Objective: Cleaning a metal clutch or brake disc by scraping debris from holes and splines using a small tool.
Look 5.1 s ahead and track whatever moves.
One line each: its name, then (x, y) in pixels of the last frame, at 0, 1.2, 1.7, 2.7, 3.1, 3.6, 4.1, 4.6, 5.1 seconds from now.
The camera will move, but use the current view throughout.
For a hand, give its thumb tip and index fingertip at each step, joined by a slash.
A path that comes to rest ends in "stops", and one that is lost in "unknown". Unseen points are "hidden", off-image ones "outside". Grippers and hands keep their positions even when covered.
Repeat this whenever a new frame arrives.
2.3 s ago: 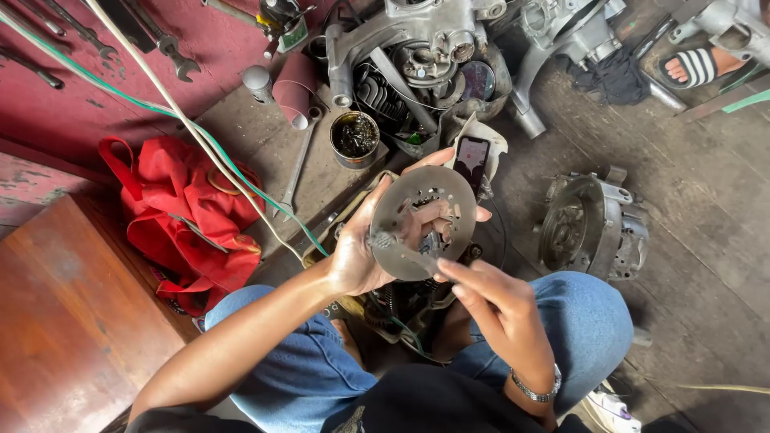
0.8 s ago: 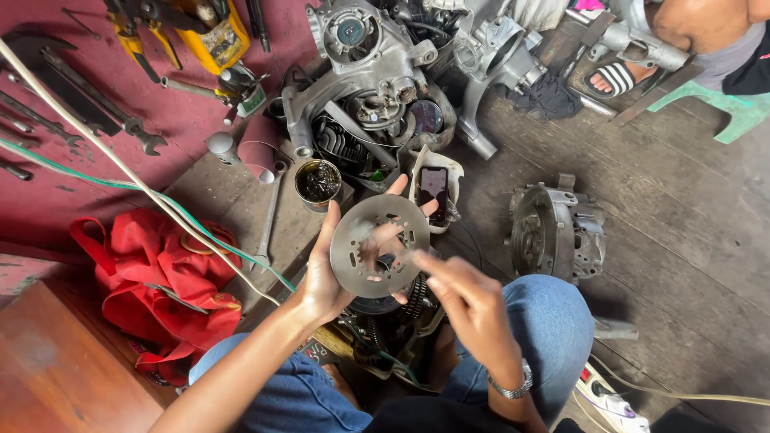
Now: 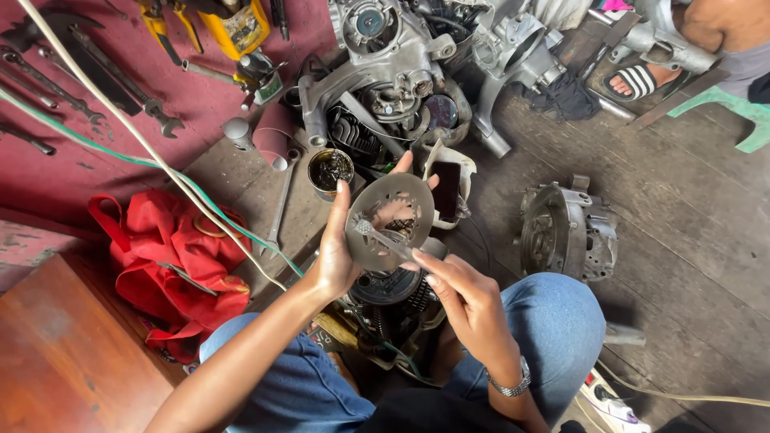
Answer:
round slotted metal clutch disc: (390, 223) (399, 232) (389, 240) (387, 224) (379, 232) stops
worn toothbrush with purple handle: (399, 250) (425, 250) (421, 250) (417, 235) (412, 244) (418, 246) (411, 270) (412, 257) (401, 257)
left hand: (342, 182)/(408, 155) (356, 190)/(424, 191) (342, 195)/(404, 183) (329, 182)/(401, 181) (317, 192)/(394, 188) (314, 194)/(395, 186) (309, 197)/(400, 189) (302, 197)/(405, 187) (306, 198)/(401, 195)
right hand: (432, 279)/(417, 252) (449, 279)/(438, 252) (442, 280)/(431, 249) (434, 262)/(426, 237) (436, 274)/(420, 244) (441, 271)/(420, 246) (429, 288)/(416, 264) (433, 283)/(423, 257) (429, 283)/(413, 258)

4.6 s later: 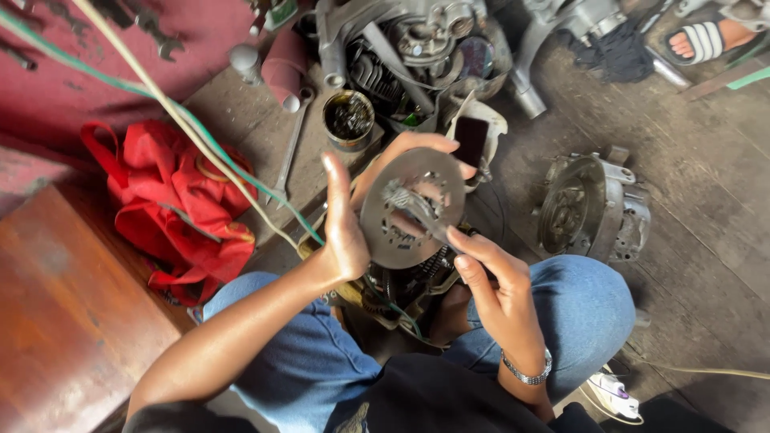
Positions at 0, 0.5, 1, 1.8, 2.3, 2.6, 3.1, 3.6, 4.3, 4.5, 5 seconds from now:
worn toothbrush with purple handle: (439, 230) (428, 229) (432, 231) (522, 260) (520, 258) (438, 238) (435, 227) (434, 228) (428, 246) (454, 226) (456, 217)
left hand: (330, 156)/(453, 151) (333, 156)/(443, 160) (339, 152)/(451, 159) (347, 152)/(458, 159) (341, 152)/(459, 159) (336, 153)/(461, 159) (336, 146)/(449, 154) (334, 139)/(449, 130) (314, 129)/(456, 147) (324, 144)/(468, 152) (329, 151)/(457, 155)
right hand: (460, 261)/(452, 231) (457, 262)/(441, 231) (462, 265)/(448, 235) (534, 280)/(513, 278) (531, 278)/(507, 271) (468, 262)/(455, 239) (463, 252)/(451, 226) (458, 257)/(443, 236) (448, 269)/(435, 249) (467, 253)/(457, 230) (472, 246)/(468, 220)

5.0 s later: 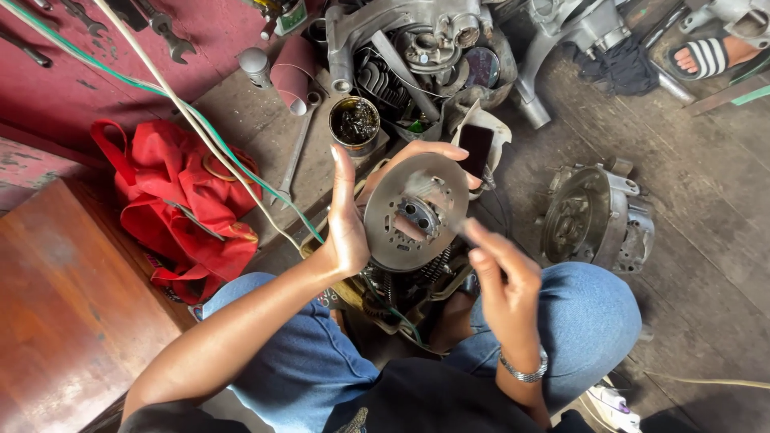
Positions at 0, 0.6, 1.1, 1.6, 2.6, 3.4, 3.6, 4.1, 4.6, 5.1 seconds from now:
worn toothbrush with purple handle: (458, 223) (443, 229) (423, 242) (459, 213) (466, 203) (426, 229) (454, 223) (451, 221) (427, 239) (458, 214)
left hand: (338, 149)/(463, 159) (336, 146)/(456, 155) (336, 150)/(453, 166) (340, 147)/(455, 163) (339, 151)/(455, 159) (335, 143)/(443, 155) (340, 147)/(450, 156) (342, 148)/(453, 158) stops
right hand: (474, 252)/(470, 226) (461, 258)/(452, 234) (441, 271)/(432, 243) (477, 242)/(472, 214) (475, 241)/(478, 207) (446, 258)/(436, 231) (466, 247)/(463, 215) (465, 247)/(458, 219) (443, 263)/(440, 241) (473, 246)/(473, 218)

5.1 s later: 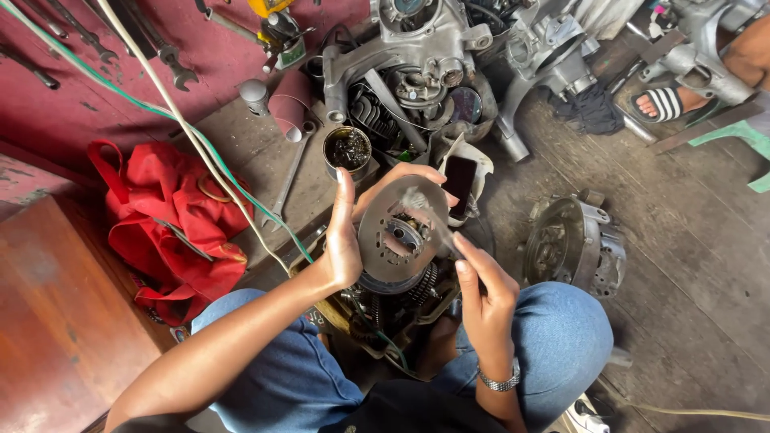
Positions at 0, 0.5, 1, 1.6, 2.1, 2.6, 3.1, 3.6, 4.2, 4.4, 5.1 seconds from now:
round slotted metal clutch disc: (403, 227) (407, 225) (412, 225) (413, 224) (420, 226) (419, 224) (422, 224) (419, 223) (420, 225) (424, 225) (427, 225)
worn toothbrush with purple handle: (446, 235) (425, 252) (421, 251) (427, 248) (445, 239) (425, 247) (409, 257) (439, 240) (435, 242) (417, 257) (426, 253)
left hand: (341, 171)/(442, 185) (344, 167)/(443, 184) (350, 165)/(442, 183) (351, 164)/(445, 184) (359, 167)/(448, 184) stops
right hand: (461, 264)/(460, 238) (440, 275)/(435, 250) (434, 277)/(437, 251) (438, 274)/(439, 249) (460, 266)/(458, 238) (441, 273)/(441, 250) (433, 283)/(429, 259) (452, 269)/(453, 242) (454, 270)/(450, 243) (441, 280)/(435, 255) (446, 279)/(443, 255)

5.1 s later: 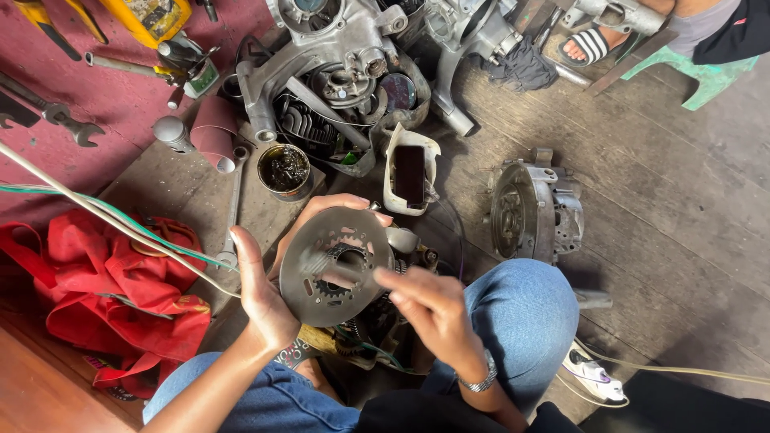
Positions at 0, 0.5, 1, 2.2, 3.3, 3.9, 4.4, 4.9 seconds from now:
round slotted metal clutch disc: (334, 266) (333, 266) (332, 266) (309, 271) (336, 279) (329, 289) (329, 275) (305, 256)
worn toothbrush with purple handle: (366, 275) (368, 275) (398, 249) (381, 268) (387, 275) (385, 283) (384, 281) (376, 266)
left hand: (232, 230)/(365, 212) (229, 230)/(364, 212) (227, 236)/(364, 211) (210, 242)/(351, 211) (234, 259)/(375, 226) (218, 276)/(364, 229) (228, 278)/(369, 217) (210, 248)/(357, 206)
right hand: (393, 295)/(382, 274) (396, 296)/(387, 272) (417, 272)/(411, 247) (402, 288)/(395, 266) (406, 286)/(398, 276) (403, 295)/(395, 283) (400, 293)/(394, 276) (393, 280)/(386, 268)

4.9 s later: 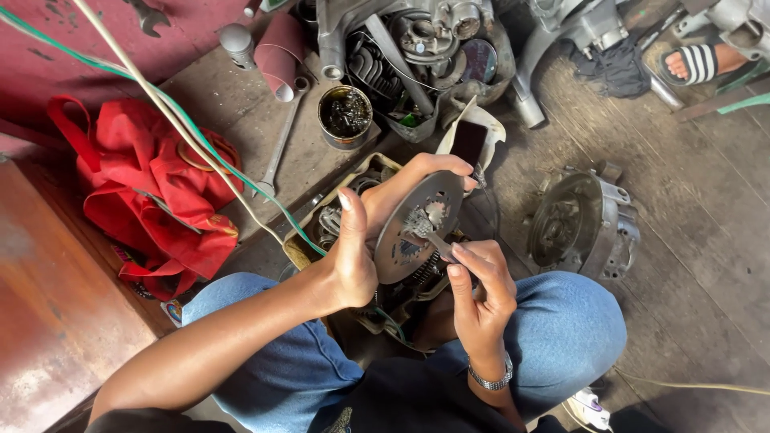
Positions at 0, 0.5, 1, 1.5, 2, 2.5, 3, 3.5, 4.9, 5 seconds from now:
round slotted metal clutch disc: (419, 227) (403, 222) (409, 236) (406, 249) (408, 245) (410, 251) (402, 248) (426, 221) (418, 210) (417, 209)
worn toothbrush with purple handle: (443, 247) (445, 241) (447, 246) (442, 253) (483, 242) (450, 246) (446, 244) (446, 235) (437, 217) (434, 218)
left hand: (340, 194)/(473, 184) (327, 195)/(462, 179) (330, 210)/(469, 186) (328, 231)/(464, 190) (321, 195)/(463, 190) (335, 204)/(462, 202) (328, 214)/(462, 196) (427, 186)/(453, 160) (423, 187)/(407, 188) (421, 187)/(405, 192)
right hand: (456, 265)/(453, 252) (457, 261)/(454, 245) (458, 264)/(457, 249) (452, 274)/(451, 257) (487, 275)/(487, 248) (456, 275)/(456, 252) (451, 269)/(448, 256) (455, 254)/(455, 231) (452, 250)/(443, 225) (451, 249)/(442, 224)

